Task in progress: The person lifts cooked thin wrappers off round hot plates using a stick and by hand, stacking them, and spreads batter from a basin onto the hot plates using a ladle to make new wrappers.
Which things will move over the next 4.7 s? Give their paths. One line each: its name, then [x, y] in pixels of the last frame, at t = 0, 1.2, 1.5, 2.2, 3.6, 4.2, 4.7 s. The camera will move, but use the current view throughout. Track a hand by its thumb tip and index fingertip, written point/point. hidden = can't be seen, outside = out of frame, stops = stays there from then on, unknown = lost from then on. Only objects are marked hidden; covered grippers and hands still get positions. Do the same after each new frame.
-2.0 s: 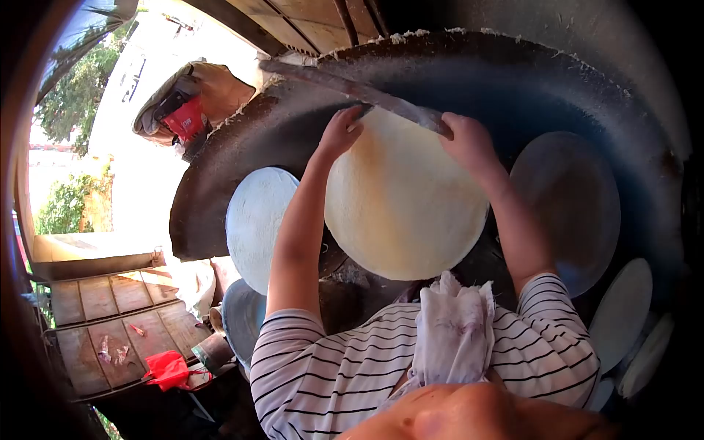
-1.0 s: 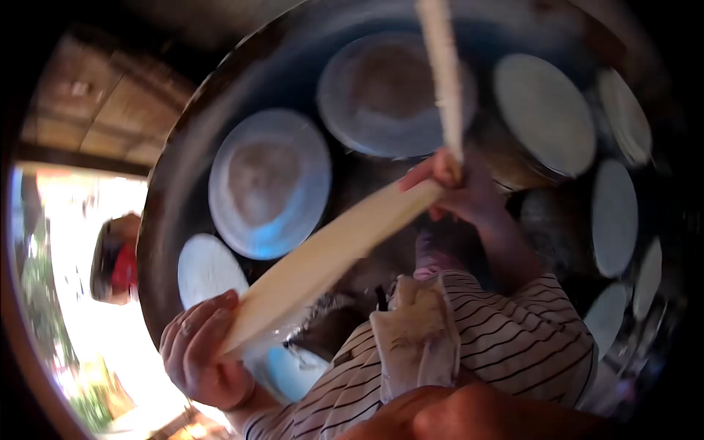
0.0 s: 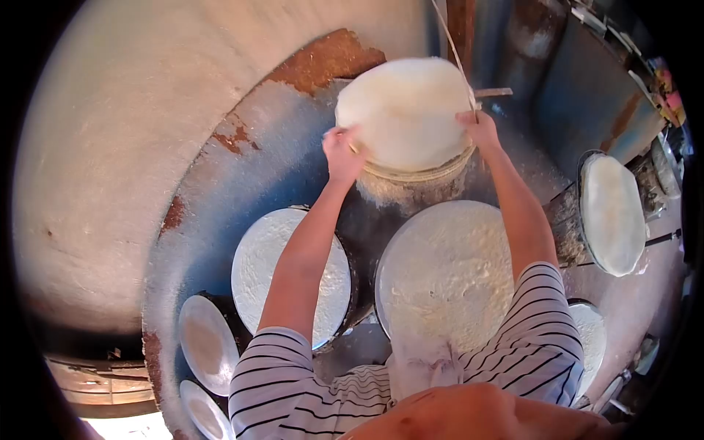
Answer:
long flat wooden stick: [458, 60] [263, 432] outside outside outside outside [241, 367]
metal ladle: hidden outside outside outside hidden outside [184, 410]
thin round wrapper: [405, 114] hidden hidden hidden hidden hidden [377, 145]
left hand: [356, 144]/[352, 130] outside outside outside unknown
right hand: [459, 116]/[462, 119] outside outside outside outside outside [264, 393]/[263, 376]

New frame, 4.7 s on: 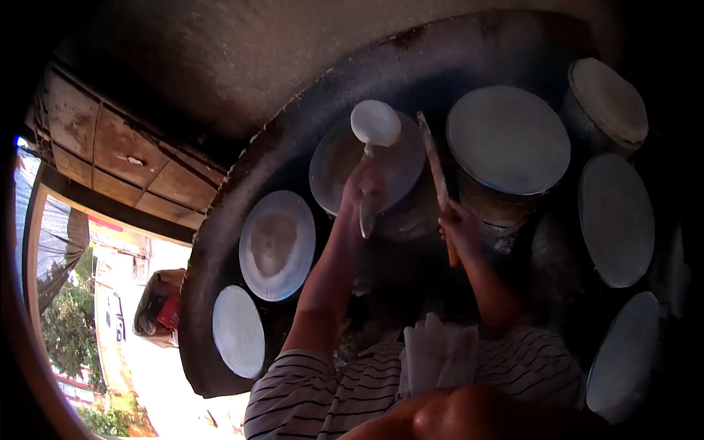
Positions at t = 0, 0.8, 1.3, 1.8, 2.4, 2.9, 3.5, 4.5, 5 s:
long flat wooden stick: [437, 176] [415, 145] [377, 138] [402, 130] [345, 143] [344, 153] [351, 152] [363, 201] [377, 205]
metal ladle: [370, 156] [348, 128] [320, 139] [306, 179] [308, 153] [319, 163] [308, 199] [281, 199] [234, 272]
left hand: [366, 157]/[363, 170] [351, 150]/[352, 140] [330, 159]/[326, 145] [319, 203]/[312, 191] [304, 190]/[309, 186] [321, 191]/[327, 195] [317, 218]/[309, 204] [285, 211]/[293, 197] [248, 269]/[243, 251]
right hand: [441, 218]/[449, 201] [423, 195]/[423, 181] [392, 175]/[387, 163] [426, 166]/[419, 156] [379, 145]/[369, 149] [384, 153]/[373, 156] [393, 136]/[379, 139] [392, 223]/[386, 215] [379, 224]/[381, 216]

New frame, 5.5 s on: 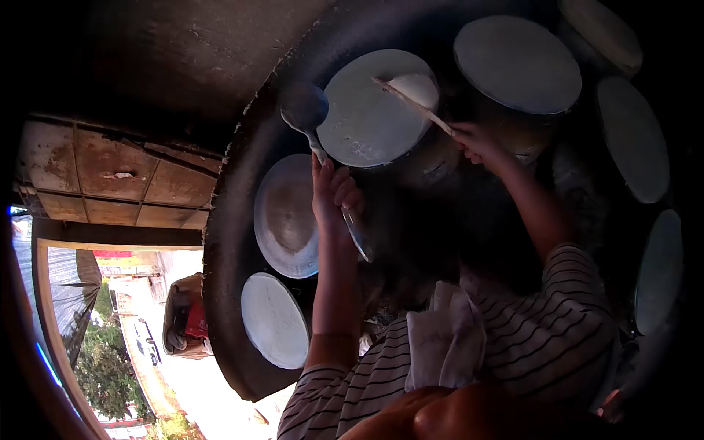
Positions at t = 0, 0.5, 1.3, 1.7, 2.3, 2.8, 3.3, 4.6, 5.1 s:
long flat wooden stick: [420, 109] [443, 87] [408, 132] [378, 146] [335, 189] [292, 184] [284, 199] [279, 214] [291, 211]
metal ladle: [320, 154] [363, 85] [382, 132] [281, 143] [293, 196] [272, 205] [258, 264] [256, 289] [305, 275]
left hand: [324, 164]/[326, 152] [358, 90]/[354, 106] [389, 126]/[390, 137] [271, 141]/[277, 163] [289, 196]/[289, 189] [280, 209]/[267, 203] [258, 263]/[260, 272] [265, 293]/[253, 288] [312, 271]/[300, 275]
right hand: [454, 133]/[447, 126] [467, 112]/[462, 100] [429, 159]/[426, 149] [419, 166]/[414, 155] [353, 218]/[348, 202] [327, 198]/[319, 193] [314, 207]/[305, 205] [299, 179]/[292, 188] [311, 173]/[302, 185]

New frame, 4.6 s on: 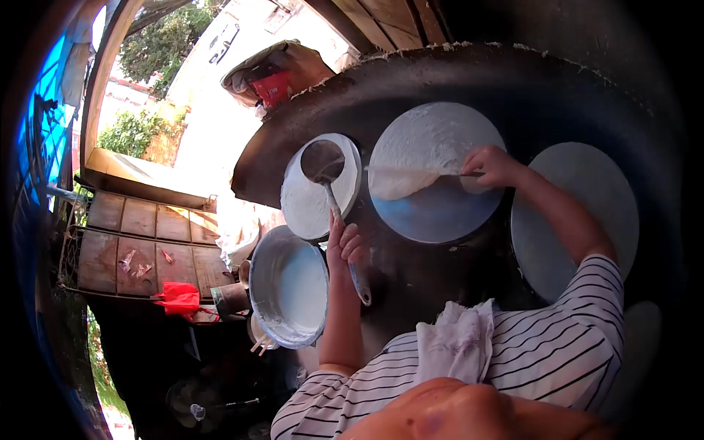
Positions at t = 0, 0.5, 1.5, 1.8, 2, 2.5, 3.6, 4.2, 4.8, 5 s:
long flat wooden stick: [429, 172] [439, 186] [409, 263] [395, 252] [460, 237] [474, 220] [444, 220] [326, 133] [265, 145] [243, 169]
metal ladle: [333, 207] [378, 238] [262, 276] [287, 257] [331, 238] [411, 212] [237, 278] [320, 270] stops
thin round wrapper: [313, 192] [313, 192] [313, 192] [313, 192] [313, 192] [313, 192] [313, 192] [313, 192] [314, 191] [291, 188]
left hand: [335, 222]/[332, 201] [385, 248]/[376, 230] [269, 275]/[267, 283] [291, 263]/[291, 246] [331, 250]/[340, 230] [411, 211]/[420, 207] [232, 282]/[226, 295] [316, 265]/[328, 270] [291, 162]/[290, 159] [260, 172]/[263, 171]
right hand: [479, 178]/[465, 173] [490, 190]/[472, 183] [403, 279]/[412, 269] [400, 287]/[406, 276] [461, 271]/[467, 258] [486, 264]/[490, 253] [441, 275]/[448, 265] [355, 177]/[360, 169] [307, 168]/[307, 166] [292, 186]/[290, 183]

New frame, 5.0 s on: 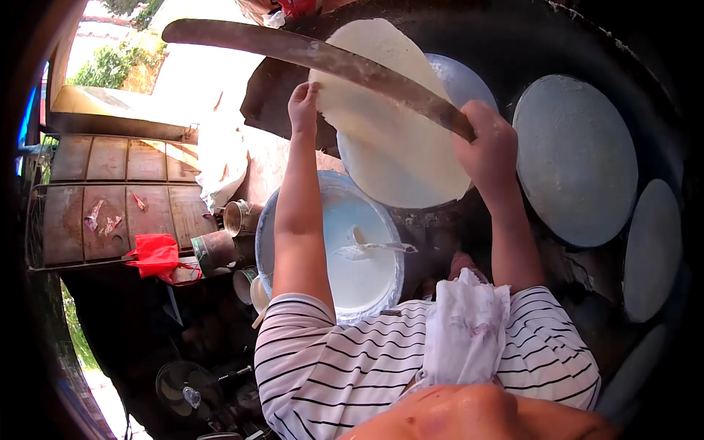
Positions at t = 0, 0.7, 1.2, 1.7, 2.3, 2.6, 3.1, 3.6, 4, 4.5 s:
long flat wooden stick: [336, 63] outside outside outside outside outside outside [576, 421] [401, 304] [368, 266]
metal ladle: [380, 245] [380, 245] [380, 245] [380, 245] [380, 245] [380, 245] [380, 245] [380, 245] [367, 245] [344, 241]
thin round wrapper: [391, 121] [539, 431] outside outside outside outside outside stops
left hand: [315, 83]/[318, 84] [575, 413]/[578, 406] outside outside unknown
right hand: [459, 126]/[466, 120] outside outside outside outside outside outside [528, 433]/[527, 430] [448, 331]/[448, 312] [392, 293]/[394, 286]

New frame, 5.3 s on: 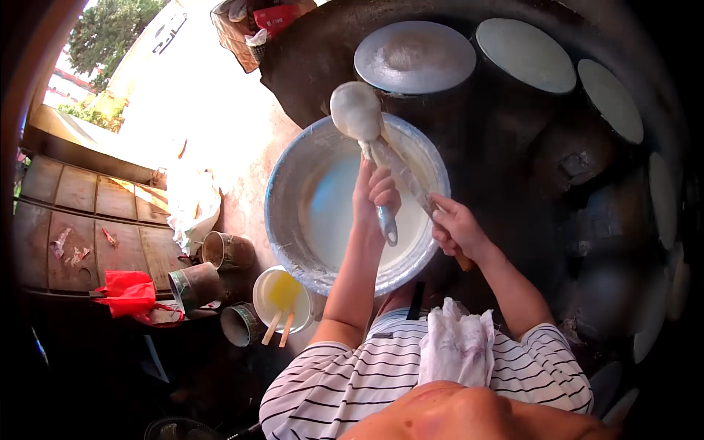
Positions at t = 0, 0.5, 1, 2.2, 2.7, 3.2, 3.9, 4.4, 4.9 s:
long flat wooden stick: [412, 185] [411, 127] [616, 405] [566, 439] outside [583, 433] [598, 417] [597, 416] [590, 423]
metal ladle: [368, 154] [284, 124] hidden [587, 430] [615, 408] [619, 399] hidden hidden [612, 415]
left hand: [366, 159]/[368, 168] [294, 128]/[288, 165] [613, 365]/[628, 364] [580, 427]/[583, 429] [609, 391]/[612, 394] [608, 385]/[614, 384] [610, 408]/[614, 403] [613, 407]/[608, 411] [612, 385]/[610, 390]
right hand: [435, 214]/[425, 197] [455, 224]/[434, 195] [560, 438]/[579, 421] [560, 426]/[561, 431] [555, 429]/[557, 433] [564, 434]/[570, 434] [573, 431]/[581, 426] [567, 438]/[573, 433] outside/[570, 436]

